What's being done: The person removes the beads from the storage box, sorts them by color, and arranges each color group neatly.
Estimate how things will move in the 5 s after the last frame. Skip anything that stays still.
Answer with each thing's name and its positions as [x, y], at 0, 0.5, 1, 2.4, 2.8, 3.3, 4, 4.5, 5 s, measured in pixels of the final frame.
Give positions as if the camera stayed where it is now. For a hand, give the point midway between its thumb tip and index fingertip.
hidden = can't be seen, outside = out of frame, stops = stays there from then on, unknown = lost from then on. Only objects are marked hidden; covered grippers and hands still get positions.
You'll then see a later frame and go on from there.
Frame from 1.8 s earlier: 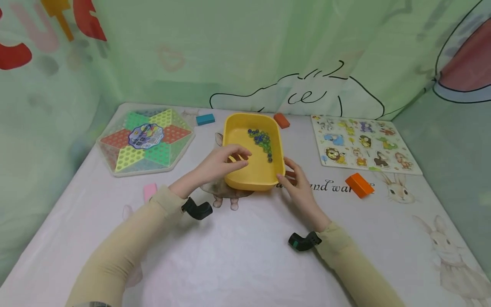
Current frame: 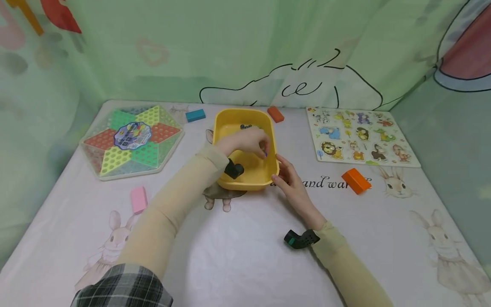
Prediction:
blue glass bead: [262, 157] [261, 160] [266, 209] stops
left hand: [277, 156] [273, 163] [279, 210] [283, 210] [283, 209] [285, 217] [282, 134] [271, 143] [268, 145]

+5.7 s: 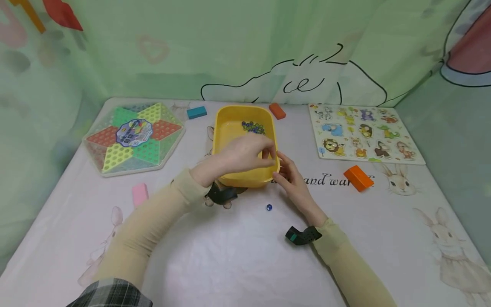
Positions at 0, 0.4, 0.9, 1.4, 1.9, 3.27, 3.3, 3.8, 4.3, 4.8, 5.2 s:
green glass bead: hidden [275, 209] [272, 224] stops
left hand: [284, 162] [287, 209] [284, 225] [283, 225] [283, 218] [277, 150] [277, 150] [276, 148] [273, 152] stops

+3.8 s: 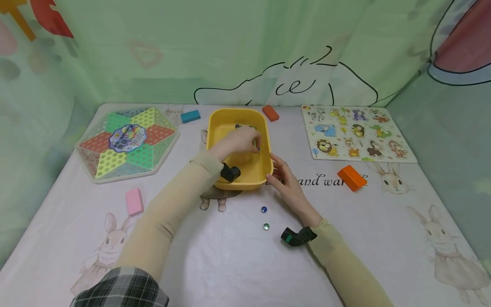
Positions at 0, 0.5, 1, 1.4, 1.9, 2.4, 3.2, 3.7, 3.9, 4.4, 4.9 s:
blue glass bead: hidden [256, 152] [251, 154] [252, 154] [254, 165] [254, 204] [256, 207] stops
left hand: [269, 150] [266, 154] [262, 155] [263, 155] [265, 166] [266, 206] [269, 208] [268, 208] [270, 205] [273, 156] [272, 166]

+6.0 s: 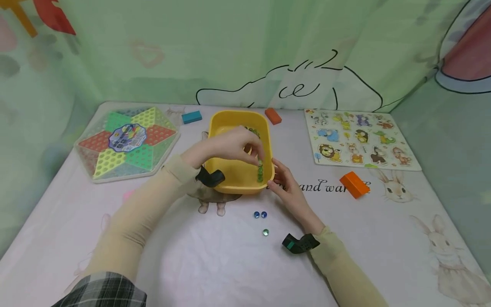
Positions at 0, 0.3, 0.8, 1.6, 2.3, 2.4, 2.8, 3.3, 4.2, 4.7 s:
green glass bead: [260, 163] [251, 190] [254, 228] [260, 230] stops
green glass bead: hidden hidden hidden hidden hidden hidden hidden hidden [261, 160] [245, 215]
left hand: [271, 164] [261, 191] [266, 227] [271, 230] [277, 188] [277, 169] [273, 169] [273, 173] [273, 163] [255, 215]

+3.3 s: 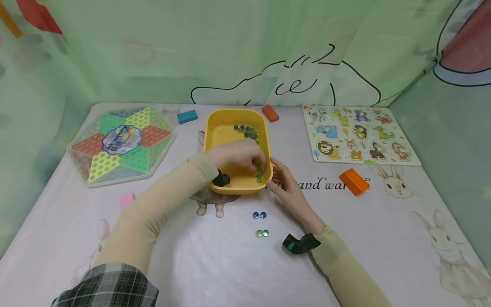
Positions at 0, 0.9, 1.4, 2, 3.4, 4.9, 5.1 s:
green glass bead: hidden [259, 159] [244, 217] [251, 232] stops
green glass bead: hidden hidden hidden hidden hidden [258, 169] [253, 199]
left hand: [271, 172] [271, 162] [254, 216] [262, 232] [273, 156] [271, 168] [264, 197]

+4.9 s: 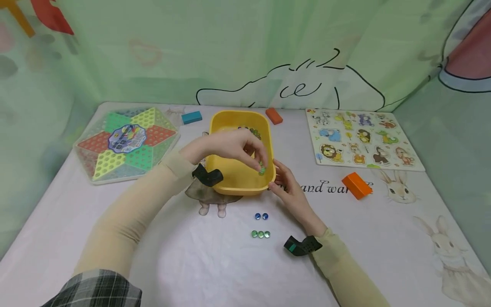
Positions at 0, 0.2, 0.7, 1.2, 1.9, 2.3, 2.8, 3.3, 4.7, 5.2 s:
green glass bead: [262, 170] [255, 200] [247, 228] [248, 231] stops
green glass bead: hidden hidden hidden hidden hidden hidden hidden hidden [252, 192] [239, 227]
left hand: [274, 170] [267, 198] [257, 227] [259, 230] [263, 228] [274, 164] [275, 152] [273, 172] [265, 193] [252, 228]

